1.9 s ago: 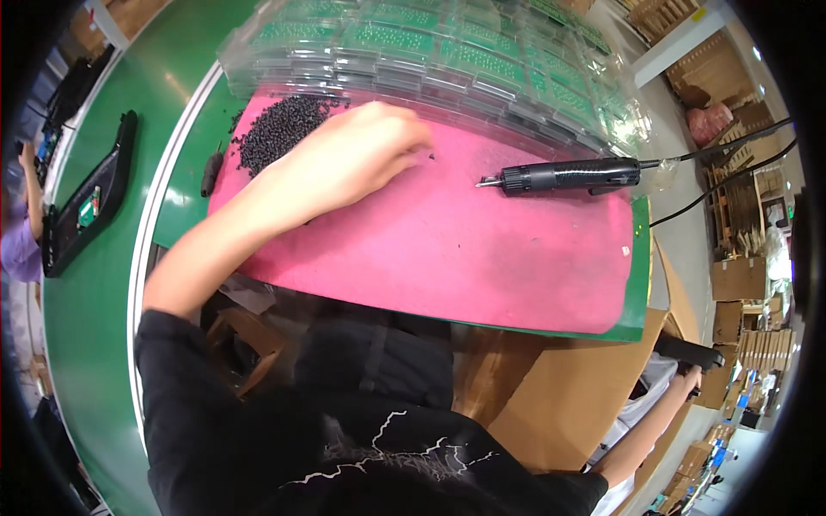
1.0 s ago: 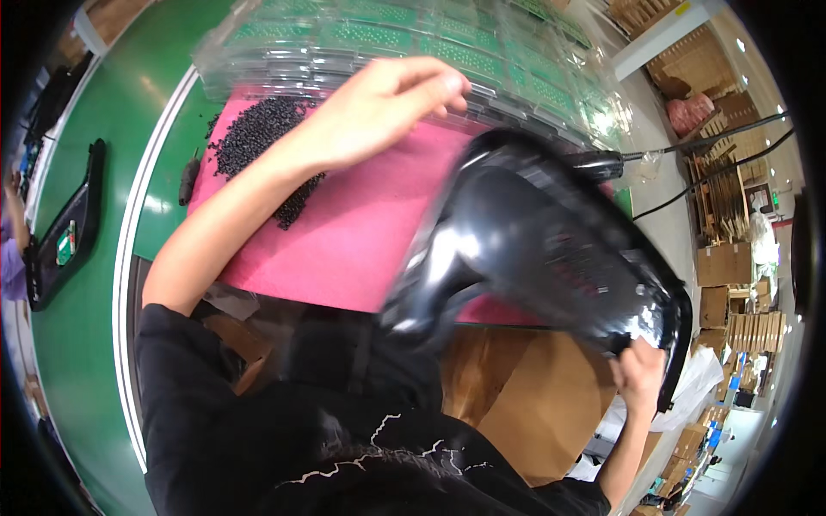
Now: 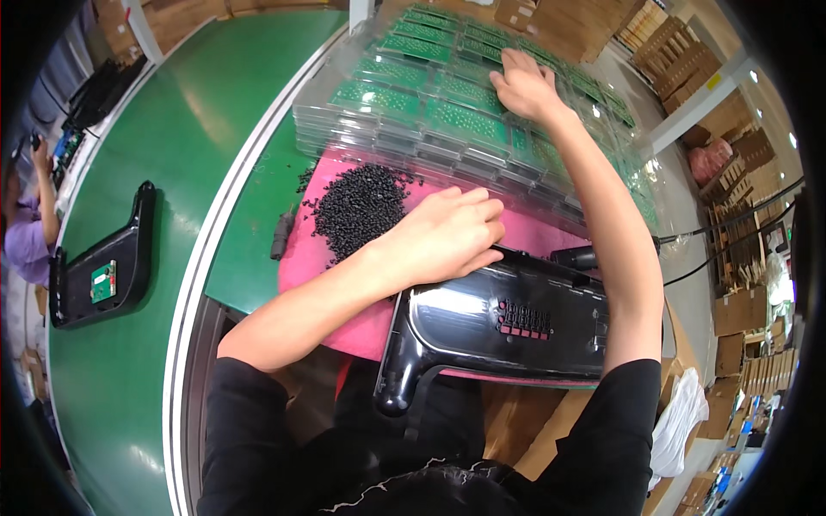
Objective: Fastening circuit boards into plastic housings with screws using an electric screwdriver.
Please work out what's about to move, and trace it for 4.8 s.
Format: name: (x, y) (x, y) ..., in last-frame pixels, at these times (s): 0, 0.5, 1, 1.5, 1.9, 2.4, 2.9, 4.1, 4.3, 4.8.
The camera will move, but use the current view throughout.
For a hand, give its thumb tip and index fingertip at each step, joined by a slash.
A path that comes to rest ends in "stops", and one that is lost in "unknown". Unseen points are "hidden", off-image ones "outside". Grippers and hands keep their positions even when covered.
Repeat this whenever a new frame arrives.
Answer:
green circuit board: hidden (497, 68) (535, 168) (543, 295) (511, 321) (504, 307) (499, 305) (485, 282) stops
black electric screwdriver: (581, 257) (581, 257) (581, 257) (581, 257) (581, 257) (581, 257) (581, 257) (579, 198) (576, 191) (586, 229)
left hand: (494, 256)/(487, 236) (504, 255)/(503, 242) (470, 193)/(515, 130) (485, 305)/(528, 252) (462, 333)/(495, 283) (450, 320)/(486, 274) (446, 317)/(482, 269) (381, 200)/(392, 191) (391, 192)/(397, 182) (484, 244)/(488, 228)
right hand: (492, 77)/(503, 54) (486, 72)/(495, 58) (579, 165)/(568, 147) (568, 342)/(600, 284) (536, 358)/(559, 311) (533, 339)/(553, 296) (530, 337)/(548, 292) (590, 177)/(585, 162) (597, 168)/(594, 150) (656, 232)/(645, 189)

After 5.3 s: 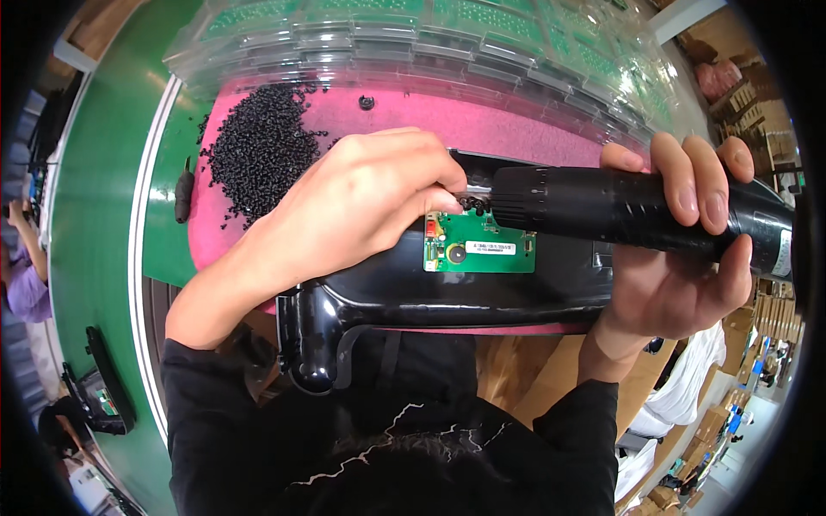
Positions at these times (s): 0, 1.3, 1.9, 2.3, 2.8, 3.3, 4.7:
black electric screwdriver: (632, 210) (637, 189) (612, 172) (614, 162) (631, 184) (612, 233) (614, 259)
left hand: (448, 202)/(445, 186) (433, 244)/(436, 229) (419, 237)/(425, 227) (422, 238)/(429, 226) (422, 241)/(434, 228) (460, 204)/(462, 196) (441, 220)/(446, 200)
right hand: (741, 266)/(740, 168) (726, 182)/(680, 123) (700, 179)/(658, 122) (662, 164)/(618, 107) (686, 187)/(637, 133) (742, 310)/(738, 236) (716, 382)/(742, 301)

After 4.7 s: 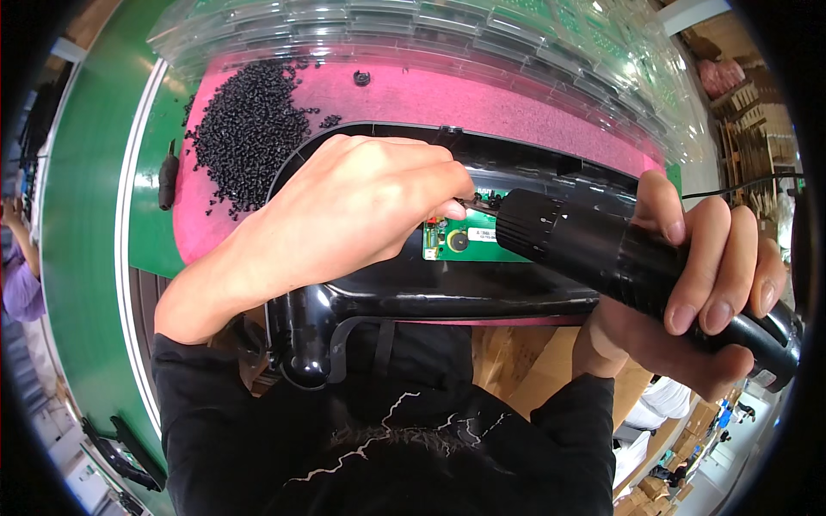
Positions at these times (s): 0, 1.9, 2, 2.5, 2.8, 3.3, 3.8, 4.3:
black plastic housing: (452, 268) (452, 268) (452, 268) (452, 268) (452, 268) (452, 268) (452, 268) (483, 253)
black electric screwdriver: (639, 268) (667, 247) (659, 251) (645, 261) (641, 263) (649, 272) (650, 266) (685, 298)
left hand: (440, 210)/(446, 189) (458, 206)/(463, 196) (464, 224)/(459, 201) (450, 225)/(433, 204) (456, 181)/(416, 183) (462, 217)/(444, 192) (449, 237)/(442, 213) (454, 267)/(489, 223)
right hand: (726, 399)/(756, 316) (774, 364)/(786, 298) (764, 378)/(783, 307) (694, 380)/(721, 256) (627, 410)/(666, 259) (537, 453)/(592, 314) (697, 416)/(700, 308) (752, 414)/(770, 326)

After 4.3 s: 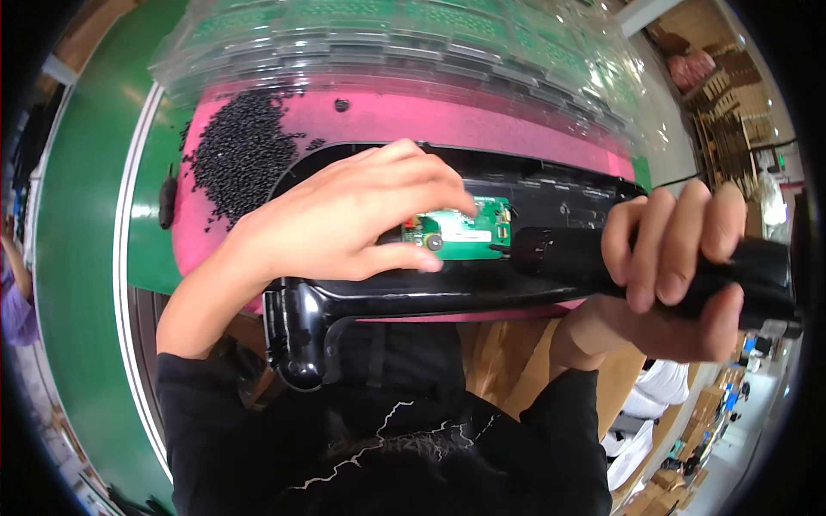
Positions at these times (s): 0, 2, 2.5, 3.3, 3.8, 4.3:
black plastic housing: (458, 258) (103, 215) (50, 267) hidden hidden hidden
green circuit board: (457, 230) (91, 206) hidden hidden hidden hidden
black electric screwdriver: (652, 268) (601, 136) stops
black plastic housing: hidden hidden hidden (583, 406) (589, 401) (681, 458)
left hand: (429, 261)/(456, 221) (102, 307)/(81, 272) (57, 308)/(45, 296) (46, 202)/(57, 195) (324, 259)/(303, 240) (362, 293)/(388, 291)

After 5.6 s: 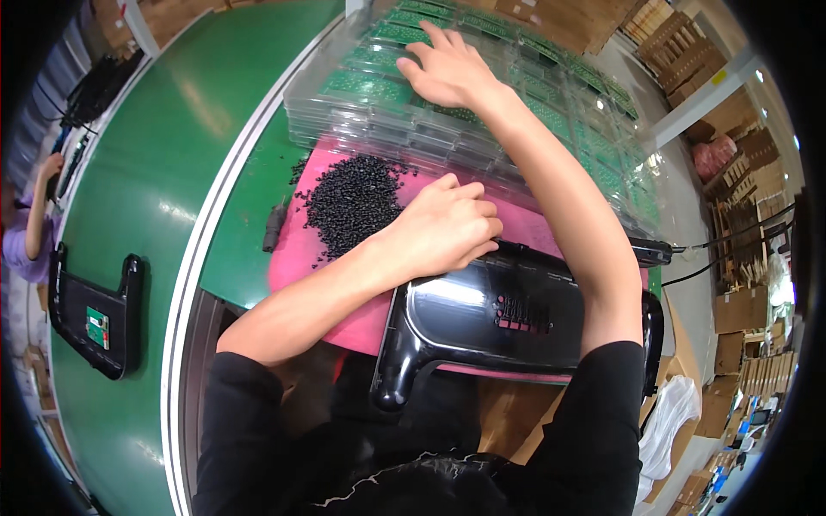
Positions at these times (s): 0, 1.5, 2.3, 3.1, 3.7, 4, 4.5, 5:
black electric screwdriver: (645, 252) (645, 252) (645, 252) (645, 252) (645, 252) (645, 252) (603, 213) (603, 193)
black plastic housing: (503, 313) (473, 283) stops
green circuit board: hidden (489, 297) (477, 278) (473, 272) (471, 263) stops
left hand: (488, 248)/(484, 235) (440, 313)/(461, 261) (425, 296)/(445, 249) (420, 290)/(444, 243) (419, 281)/(440, 231) (434, 284)/(449, 217) (373, 176)/(375, 164) (415, 151)/(418, 145)
right hand: (406, 64)/(416, 44) (520, 332)/(538, 291) (510, 310)/(526, 274) (509, 305)/(524, 271) (507, 298)/(522, 262) (534, 302)/(550, 249) (641, 216)/(662, 206) (664, 182)/(638, 144)

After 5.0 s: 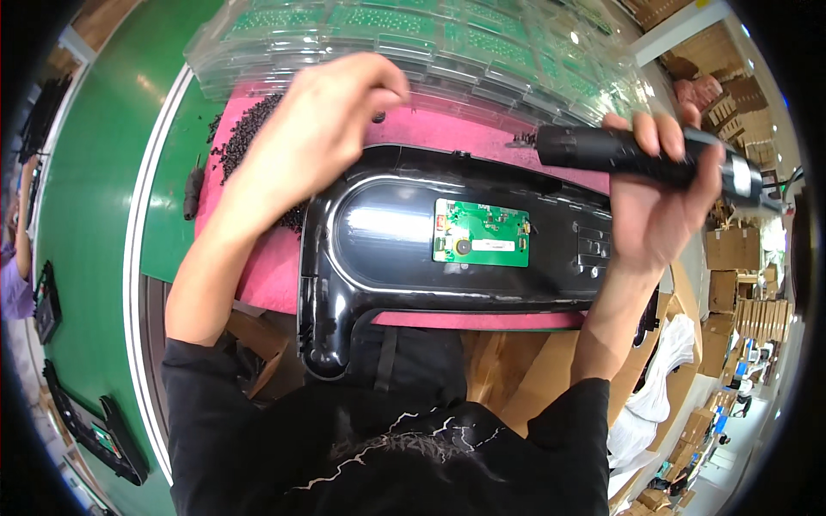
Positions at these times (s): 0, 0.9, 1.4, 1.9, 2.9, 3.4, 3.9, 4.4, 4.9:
black electric screwdriver: (645, 157) (615, 239) (632, 227) (620, 200) (612, 216) (593, 225) (594, 202) (574, 163) (590, 178)
left hand: (384, 102)/(387, 94) (455, 216)/(454, 198) (443, 236)/(433, 212) (433, 246)/(426, 233) (450, 212)/(458, 200) (437, 199)/(451, 184) (446, 172)/(423, 169) (435, 187)/(432, 172) (438, 200)/(425, 189)
right hand: (718, 157)/(684, 100) (708, 296)/(702, 227) (690, 224)/(666, 184) (650, 179)/(624, 154) (749, 277)/(727, 197) (701, 248)/(662, 181) (645, 185)/(597, 141) (561, 156)/(518, 112) (570, 178)/(534, 131)

